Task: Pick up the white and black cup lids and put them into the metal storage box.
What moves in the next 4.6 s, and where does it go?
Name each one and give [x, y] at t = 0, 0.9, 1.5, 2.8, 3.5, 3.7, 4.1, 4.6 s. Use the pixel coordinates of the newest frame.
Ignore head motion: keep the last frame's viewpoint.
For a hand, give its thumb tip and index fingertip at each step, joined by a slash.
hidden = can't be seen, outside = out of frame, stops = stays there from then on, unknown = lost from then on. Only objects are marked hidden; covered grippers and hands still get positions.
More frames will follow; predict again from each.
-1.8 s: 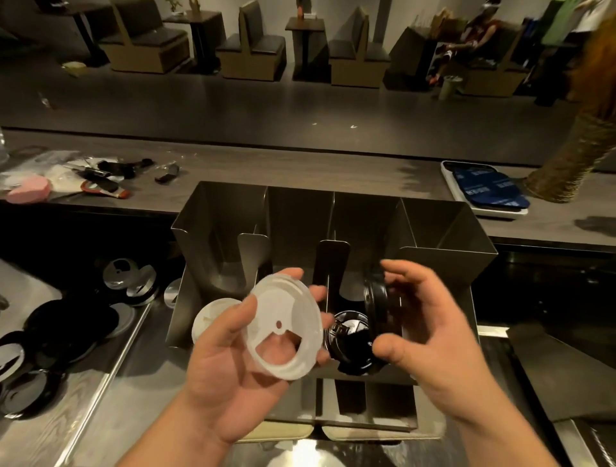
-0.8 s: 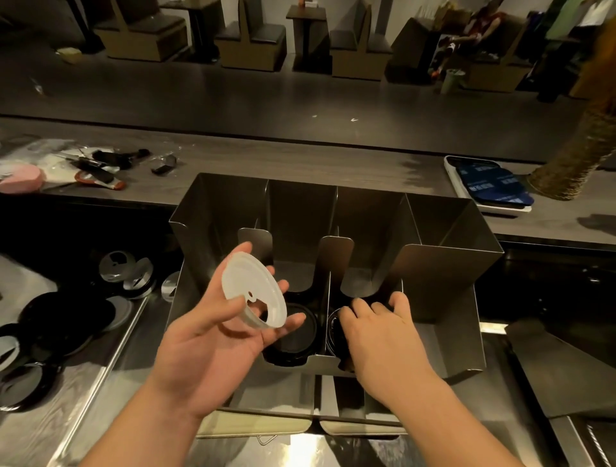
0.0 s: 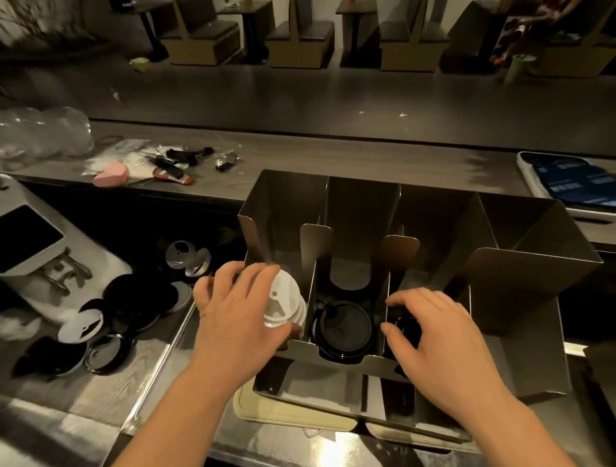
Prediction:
white cup lid: [280, 298] [285, 308] [291, 308] stops
black cup lid: hidden hidden hidden [146, 318] [146, 316] [138, 318] [135, 261] [157, 283]
black cup lid: hidden hidden hidden hidden [37, 361] [23, 360] [32, 303] [122, 297]
black cup lid: [107, 353] [107, 353] [107, 353] [116, 359] [41, 367] [26, 366] [35, 309] [126, 308]
left hand: [294, 330]/[276, 276] [294, 322]/[284, 276] [216, 319]/[217, 303] [124, 366]/[117, 340] [18, 352]/[50, 337] outside/[34, 330] outside/[33, 276] [83, 255]/[155, 245]
right hand: [381, 330]/[381, 306] [364, 344]/[363, 308] [218, 306]/[218, 307] [137, 337]/[124, 310] [136, 337]/[133, 324] [130, 319]/[135, 319] [131, 257]/[134, 247] [139, 299]/[147, 266]

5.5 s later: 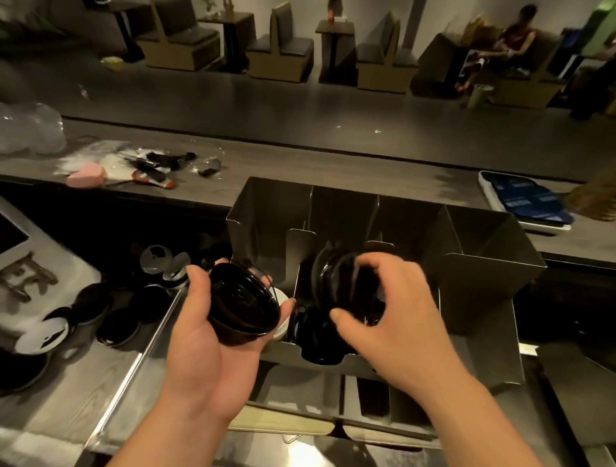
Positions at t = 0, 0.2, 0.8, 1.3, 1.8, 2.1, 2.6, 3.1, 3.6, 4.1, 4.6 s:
black cup lid: [345, 284] [320, 316] [318, 327] [334, 337] [334, 337] [334, 337] [334, 337] hidden hidden hidden hidden
black cup lid: [242, 299] [231, 302] [236, 295] [285, 295] [355, 275] [347, 279] [344, 264] [321, 322] [321, 325] hidden hidden
black cup lid: [239, 310] [227, 313] [229, 301] [273, 310] [294, 321] [284, 328] [215, 298] [200, 279] [209, 292] [308, 309] [309, 311]
left hand: [197, 269]/[244, 263] [184, 273]/[228, 269] [209, 276]/[247, 264] [260, 272]/[296, 268] [288, 318]/[304, 274] [272, 317]/[296, 276] [214, 290]/[249, 262] [182, 262]/[232, 234] [197, 259]/[235, 250] [286, 284]/[305, 281] [304, 290]/[307, 280]
right hand: [326, 312]/[344, 260] [312, 326]/[320, 282] [312, 338]/[320, 298] [276, 364]/[293, 285] [394, 278]/[396, 245] [376, 280]/[375, 254] [337, 291]/[355, 253] [304, 346]/[321, 317] [317, 351]/[321, 312] [322, 322]/[334, 267] [300, 345]/[306, 280]

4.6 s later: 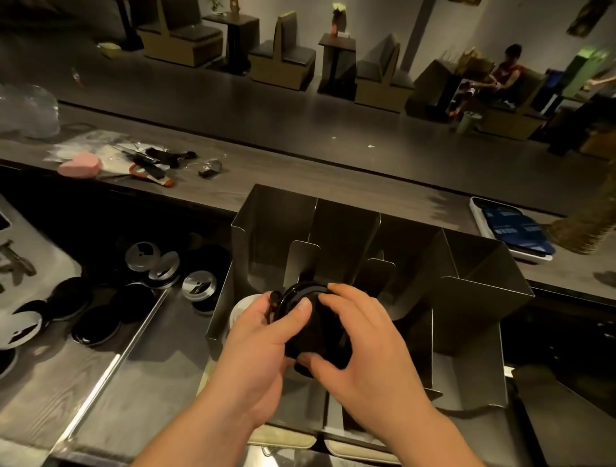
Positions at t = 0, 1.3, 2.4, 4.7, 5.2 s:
black cup lid: hidden hidden hidden [227, 274] [263, 303]
left hand: [308, 304]/[309, 293] [252, 294]/[251, 294] [215, 317]/[228, 282] unknown
right hand: [300, 358]/[309, 293] [298, 347]/[318, 313] [164, 308]/[160, 312] [241, 283]/[250, 256] [273, 307]/[277, 287]

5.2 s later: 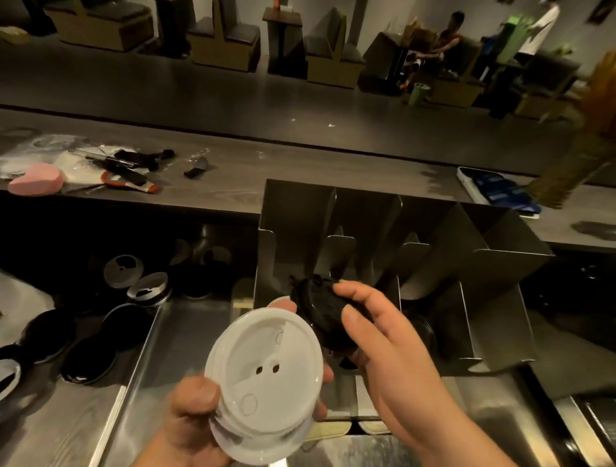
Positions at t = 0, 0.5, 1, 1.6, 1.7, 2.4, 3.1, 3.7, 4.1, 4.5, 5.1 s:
black cup lid: [325, 310] [411, 296] [348, 326] [352, 328] stops
white cup lid: hidden [274, 319] [261, 286] [290, 294] [298, 295] [310, 279] [284, 317] [272, 320] hidden hidden hidden
white cup lid: hidden [269, 345] [260, 313] [282, 320] [292, 320] [191, 293] [208, 303] [307, 259] [285, 313] [285, 317] [309, 303]
black cup lid: hidden hidden hidden hidden hidden [188, 325] [192, 342] [201, 300] [188, 302] [203, 302] [373, 301]
white cup lid: hidden [268, 384] [264, 346] [287, 356] [293, 355] [197, 343] [198, 361] [196, 349] [194, 344] [204, 350] [355, 355]
right hand: [336, 312]/[332, 290] [405, 314]/[430, 271] [348, 338]/[348, 292] [343, 324]/[345, 293] [348, 304]/[345, 281] [292, 317]/[317, 233] [275, 309]/[268, 266] [291, 290]/[318, 232] [276, 336]/[273, 288] [290, 326]/[279, 287] [351, 349]/[370, 262]

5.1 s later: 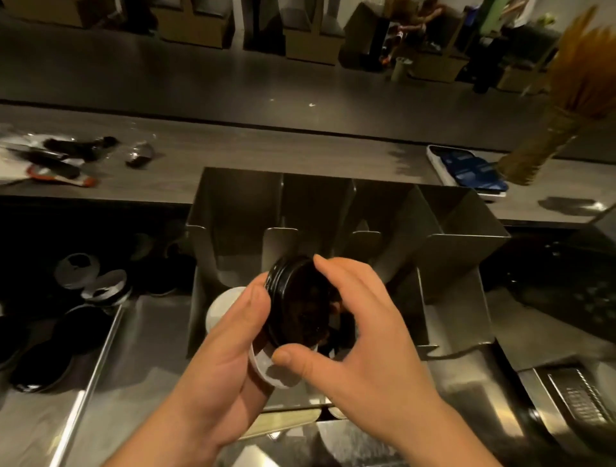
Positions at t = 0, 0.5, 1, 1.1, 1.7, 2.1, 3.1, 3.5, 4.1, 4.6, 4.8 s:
black cup lid: [299, 301] [393, 311] [365, 326] [365, 326] [372, 325] [382, 318] stops
white cup lid: [272, 364] [308, 305] [255, 319] [268, 320] [258, 306] [253, 316] [239, 316] stops
black cup lid: [82, 328] [82, 328] [82, 328] [82, 328] [82, 328] [82, 328] [82, 328] [82, 328] [82, 321] outside outside
black cup lid: [40, 367] [40, 367] [40, 367] [40, 367] [40, 367] [40, 367] [40, 367] [40, 367] [26, 371] outside outside
left hand: [271, 307]/[311, 281] [299, 306]/[304, 260] [235, 319]/[259, 293] [264, 337]/[260, 285] [274, 334]/[264, 264] [256, 337]/[261, 269] [112, 420]/[122, 404] [24, 403]/[5, 382] [51, 375]/[32, 365] outside outside/[6, 287]
right hand: [271, 357]/[301, 257] [377, 337]/[374, 271] [369, 337]/[355, 300] [369, 336]/[358, 302] [365, 335]/[347, 286] [352, 304]/[345, 292] [69, 446]/[61, 453] [66, 350]/[73, 342] [49, 337]/[92, 323] outside outside

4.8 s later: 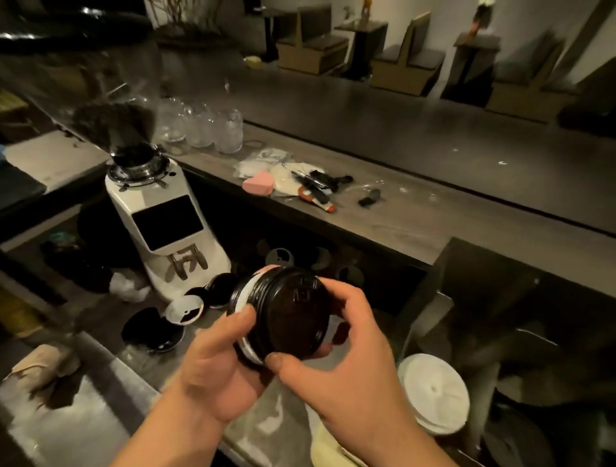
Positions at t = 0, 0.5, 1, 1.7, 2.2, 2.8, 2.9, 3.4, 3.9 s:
black cup lid: [294, 313] [527, 451] outside outside outside outside outside hidden hidden
black cup lid: [267, 314] [514, 462] outside outside outside outside outside outside outside
white cup lid: [244, 310] [418, 401] outside outside outside outside outside outside outside
black cup lid: [237, 323] [407, 418] outside outside outside outside outside outside outside
left hand: [271, 298]/[303, 285] [470, 419]/[483, 385] outside [598, 409]/[609, 398] outside/[614, 403] outside outside outside/[604, 408] outside/[605, 423]
right hand: [262, 372]/[305, 284] outside/[591, 422] outside outside outside/[599, 450] outside outside outside/[608, 462] outside

